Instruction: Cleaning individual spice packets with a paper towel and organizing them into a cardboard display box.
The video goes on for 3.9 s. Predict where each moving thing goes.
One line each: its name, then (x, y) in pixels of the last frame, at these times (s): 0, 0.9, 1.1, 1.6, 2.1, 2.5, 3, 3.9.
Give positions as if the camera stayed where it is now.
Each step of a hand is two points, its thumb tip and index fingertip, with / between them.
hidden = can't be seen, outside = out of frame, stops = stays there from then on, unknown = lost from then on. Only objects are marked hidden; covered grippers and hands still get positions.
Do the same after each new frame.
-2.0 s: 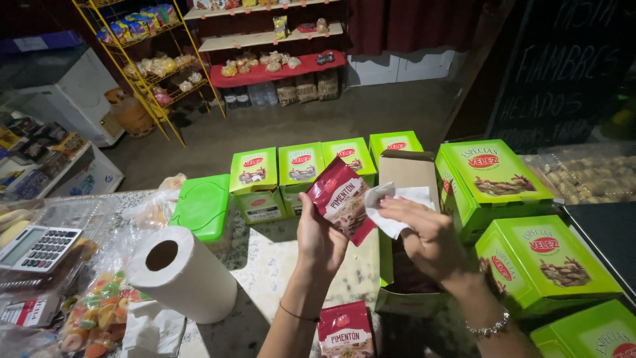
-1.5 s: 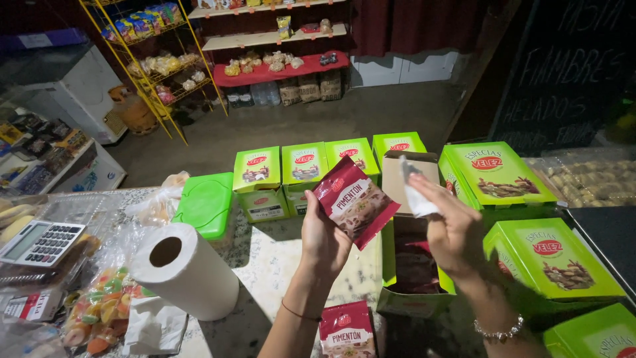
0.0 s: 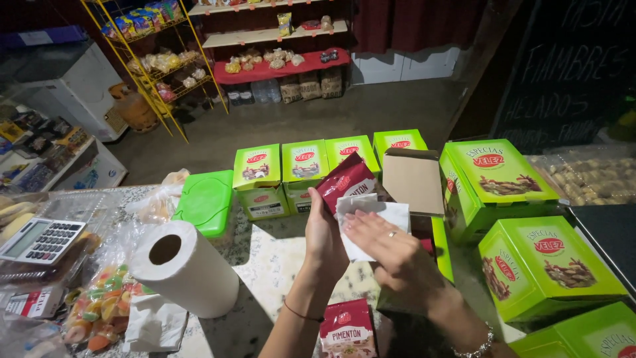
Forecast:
red pimentón spice packet: (351, 187) (374, 182) (389, 182) (371, 204) (380, 222) (392, 206) (348, 190) (341, 188)
white paper towel sheet: (375, 225) (377, 212) (377, 208) (387, 187) (419, 199) (423, 199) (354, 239) (360, 243)
left hand: (312, 189)/(352, 183) (334, 189)/(370, 194) (333, 190)/(377, 180) (359, 196)/(385, 190) (347, 188)/(368, 195) (388, 214)/(375, 176) (307, 191)/(347, 173) (307, 187)/(346, 183)
right hand: (384, 263)/(346, 226) (378, 248)/(350, 217) (378, 249)/(354, 211) (377, 223)/(387, 179) (390, 205)/(407, 209) (404, 209)/(408, 194) (368, 253)/(339, 225) (367, 275)/(347, 241)

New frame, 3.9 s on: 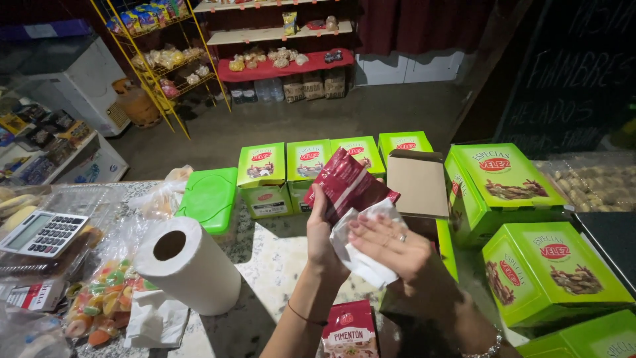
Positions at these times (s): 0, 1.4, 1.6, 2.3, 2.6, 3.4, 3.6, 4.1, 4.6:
red pimentón spice packet: (348, 188) (387, 184) (366, 209) (363, 197) (364, 192) (395, 197) (426, 216) (428, 261) (419, 271)
white paper towel sheet: (366, 244) (380, 219) (388, 199) (379, 206) (386, 219) (456, 200) (482, 199) (440, 231) (448, 223)
left hand: (314, 187)/(353, 183) (330, 195)/(382, 174) (347, 199)/(401, 189) (345, 196)/(379, 176) (345, 196)/(353, 162) (380, 207)/(374, 187) (405, 226)/(399, 214) (367, 282)/(356, 265) (312, 326)/(319, 312)
right hand: (373, 276)/(353, 241) (369, 257)/(361, 211) (380, 241)/(380, 189) (369, 240)/(381, 193) (386, 240)/(382, 204) (427, 196)/(445, 188) (451, 199)/(462, 179) (424, 240)/(424, 232) (427, 255)/(423, 246)

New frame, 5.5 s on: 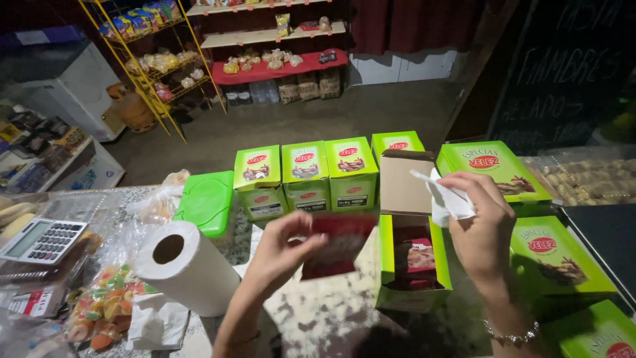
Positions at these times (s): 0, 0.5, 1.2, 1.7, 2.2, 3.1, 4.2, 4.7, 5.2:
red pimentón spice packet: (336, 245) (373, 215) (359, 223) (366, 240) (364, 233) (349, 186) (335, 187) (327, 193) (332, 195)
white paper towel sheet: (447, 199) (400, 199) (386, 205) (381, 203) (385, 202) (373, 219) (369, 220) (378, 223) (379, 224)
left hand: (325, 238)/(318, 241) (348, 198)/(358, 192) (338, 191)/(376, 181) (346, 193)/(379, 188) (361, 198)/(377, 187) (322, 189)/(357, 188) (316, 186)/(332, 193) (301, 180)/(348, 173) (306, 181)/(357, 175)
right hand: (449, 206)/(443, 181) (417, 214)/(395, 188) (395, 240)/(364, 194) (390, 235)/(357, 194) (385, 234)/(362, 192) (389, 257)/(348, 211) (389, 259)/(344, 213) (372, 247)/(350, 228) (370, 245)/(354, 233)

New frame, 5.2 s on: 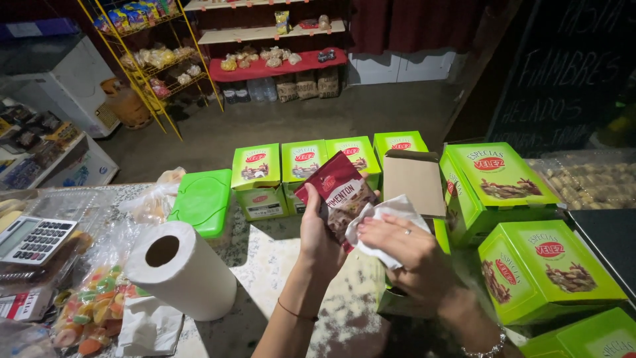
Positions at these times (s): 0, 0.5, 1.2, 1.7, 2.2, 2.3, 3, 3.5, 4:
red pimentón spice packet: (340, 198) (352, 205) (345, 194) (352, 197) (362, 209) (365, 208) (387, 208) (367, 201) (348, 199)
white paper towel sheet: (386, 228) (430, 209) (375, 231) (390, 214) (398, 204) (402, 204) (397, 218) (418, 234) (391, 202)
left hand: (309, 182)/(363, 176) (312, 175)/(368, 182) (299, 185)/(348, 205) (322, 189)/(384, 198) (349, 194)/(403, 194) (347, 193)/(401, 190) (373, 197)/(363, 168) (340, 189)/(359, 180) (319, 188)/(349, 177)
right hand: (376, 250)/(359, 237) (425, 224)/(406, 207) (368, 270)/(345, 220) (347, 278)/(360, 206) (363, 262)/(373, 192) (364, 260)/(380, 188) (391, 228)/(386, 197) (397, 208)/(408, 209) (413, 227)/(391, 197)

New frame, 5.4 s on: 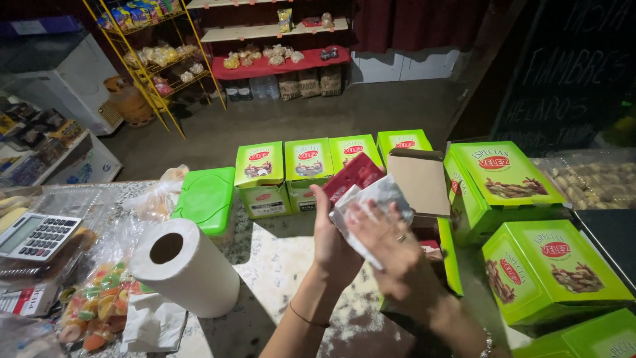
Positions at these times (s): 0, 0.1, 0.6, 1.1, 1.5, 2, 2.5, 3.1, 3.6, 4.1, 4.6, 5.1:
red pimentón spice packet: (356, 181) (360, 179) (369, 177) (380, 210) (358, 194) (392, 205) (436, 249) (429, 261) hidden hidden hidden hidden
white paper towel sheet: (373, 214) (374, 210) (376, 208) (400, 191) (383, 202) (400, 211) (470, 259) (489, 263) (464, 267) (465, 287) (553, 338) (554, 245)
small green Velez spice box: (425, 261) (425, 261) (425, 261) (425, 261) (425, 261) (425, 261) (425, 261) (447, 267) (441, 261) (444, 262) (447, 255) (445, 254)
left hand: (314, 184)/(388, 188) (318, 186)/(376, 216) (326, 189)/(392, 190) (361, 195)/(404, 186) (327, 188)/(366, 165) (355, 199)/(386, 168) (397, 216)/(382, 188) (391, 194)/(383, 174) (427, 291)/(431, 269) (423, 307)/(433, 284) (419, 302)/(411, 299) (401, 312)/(410, 302)
right hand: (369, 241)/(352, 221) (351, 262)/(344, 226) (351, 294)/(358, 209) (384, 251)/(396, 207) (352, 274)/(374, 202) (396, 234)/(394, 220) (442, 235)/(446, 228) (506, 255)/(520, 250) (483, 254)/(473, 253) (470, 253)/(461, 265) (550, 297)/(540, 282) (541, 219)/(524, 207)

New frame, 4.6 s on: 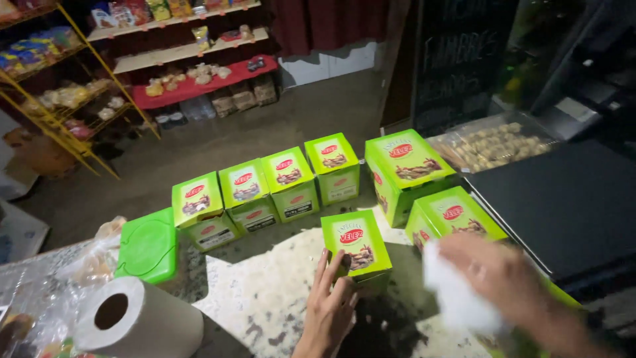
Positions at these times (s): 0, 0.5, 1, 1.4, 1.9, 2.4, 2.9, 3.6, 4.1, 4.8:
white paper towel sheet: (453, 288) (456, 210) (452, 210) (478, 175) (545, 197) (601, 216) (524, 293) (408, 304) (411, 253) hidden
small green Velez spice box: (356, 250) (359, 249) (357, 226) (370, 177) (407, 136) (393, 156) stops
large green Velez spice box: (407, 173) (406, 172) (405, 169) (419, 142) (476, 149) (519, 155) (410, 234) (354, 246) (354, 252) (355, 254)
left hand: (358, 289)/(350, 289) (348, 301)/(351, 291) (358, 268)/(349, 269) (370, 224)/(362, 224) (415, 155)/(400, 148) (391, 186)/(390, 169) (351, 271)/(337, 238) (328, 274)/(332, 249) (305, 210)/(308, 198) (300, 203)/(303, 195)
right hand: (446, 257)/(439, 247) (444, 192)/(430, 185) (438, 185)/(442, 190) (467, 142)/(465, 148) unknown

